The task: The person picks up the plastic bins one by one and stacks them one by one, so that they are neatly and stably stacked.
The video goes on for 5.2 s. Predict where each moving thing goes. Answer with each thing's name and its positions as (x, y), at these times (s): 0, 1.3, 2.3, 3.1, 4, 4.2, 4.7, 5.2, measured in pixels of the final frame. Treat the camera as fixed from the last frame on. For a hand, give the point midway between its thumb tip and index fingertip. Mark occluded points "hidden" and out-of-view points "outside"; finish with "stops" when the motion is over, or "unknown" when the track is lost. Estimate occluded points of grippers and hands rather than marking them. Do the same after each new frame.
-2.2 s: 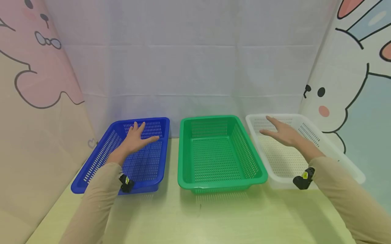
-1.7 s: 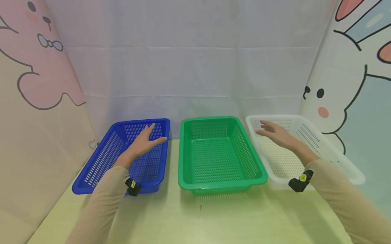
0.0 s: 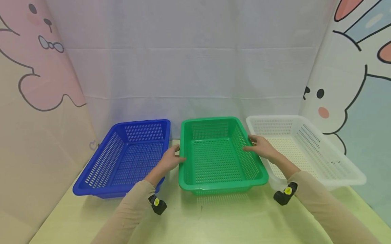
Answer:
green plastic basket: (218, 156) (214, 157) (214, 157) (207, 149) (198, 137) (195, 135) (186, 132) (178, 130)
left hand: (181, 151) (178, 159) (176, 155) (168, 144) (156, 132) (151, 131) (141, 127) (131, 129)
right hand: (245, 142) (243, 148) (245, 146) (242, 138) (237, 125) (234, 123) (227, 122) (217, 121)

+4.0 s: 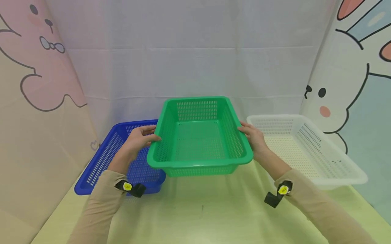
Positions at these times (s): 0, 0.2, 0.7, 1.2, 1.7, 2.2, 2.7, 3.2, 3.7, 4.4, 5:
green plastic basket: (199, 136) (195, 134) (187, 131) (178, 129) (170, 135) (161, 138) (152, 138) (138, 136) (131, 136) (127, 140) (133, 150)
left hand: (156, 132) (152, 131) (142, 127) (132, 129) (126, 130) (118, 131) (105, 134) (92, 136) (83, 135) (79, 139) (91, 151)
right hand: (237, 125) (234, 123) (227, 122) (218, 121) (209, 123) (201, 128) (191, 127) (179, 129) (171, 129) (166, 137) (169, 141)

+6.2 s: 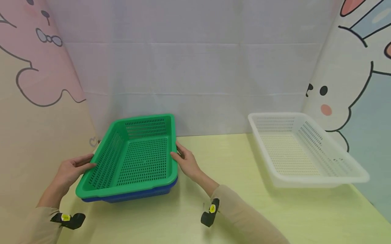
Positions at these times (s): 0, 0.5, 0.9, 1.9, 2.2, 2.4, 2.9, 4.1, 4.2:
green plastic basket: (138, 158) (138, 158) (138, 157) (139, 158) (141, 158) (142, 157) (148, 156) (155, 155) (156, 155)
blue plastic basket: (133, 195) (133, 195) (133, 195) (133, 195) (139, 191) (141, 189) (148, 190) (154, 191) (154, 191)
left hand: (94, 159) (94, 160) (95, 159) (97, 159) (99, 159) (99, 158) (104, 157) (114, 155) (114, 155)
right hand: (172, 146) (172, 147) (172, 149) (173, 149) (175, 150) (176, 149) (180, 150) (189, 149) (189, 149)

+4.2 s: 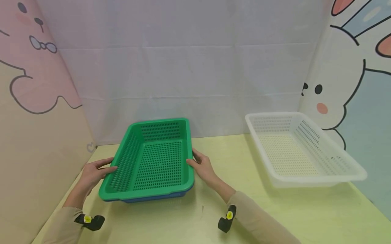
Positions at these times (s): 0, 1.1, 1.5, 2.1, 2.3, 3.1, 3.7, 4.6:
green plastic basket: (155, 161) (164, 158) (169, 158) stops
blue plastic basket: (153, 198) (162, 195) (167, 195) (168, 195) (167, 195) stops
left hand: (114, 162) (124, 158) (128, 158) (129, 158) (129, 158) (182, 126) (234, 132) (267, 156)
right hand: (188, 153) (197, 153) (201, 152) (203, 153) (203, 154) (238, 132) (289, 125) (334, 134)

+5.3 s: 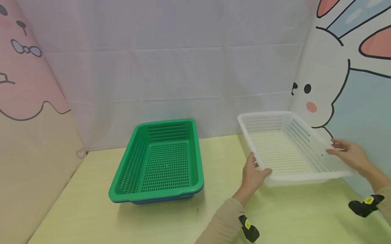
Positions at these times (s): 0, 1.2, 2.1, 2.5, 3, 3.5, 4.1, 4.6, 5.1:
white plastic basket: (285, 148) (281, 147) (270, 139) (264, 137) (251, 134) (238, 131) (224, 129) (208, 124) (186, 127)
left hand: (261, 160) (257, 163) (244, 155) (237, 151) (220, 143) (204, 138) (185, 138) (165, 134) (140, 139)
right hand: (329, 145) (326, 145) (313, 136) (306, 134) (294, 128) (281, 127) (268, 123) (251, 120) (228, 126)

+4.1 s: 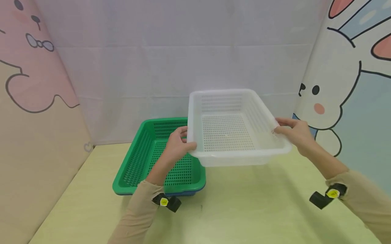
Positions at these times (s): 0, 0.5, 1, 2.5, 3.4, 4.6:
white plastic basket: (231, 127) (215, 122) (193, 125) (166, 142) (167, 152) (167, 155)
left hand: (191, 135) (172, 131) (147, 135) (121, 148) (123, 160) (122, 162)
right hand: (274, 123) (258, 120) (234, 125) (201, 140) (201, 150) (200, 155)

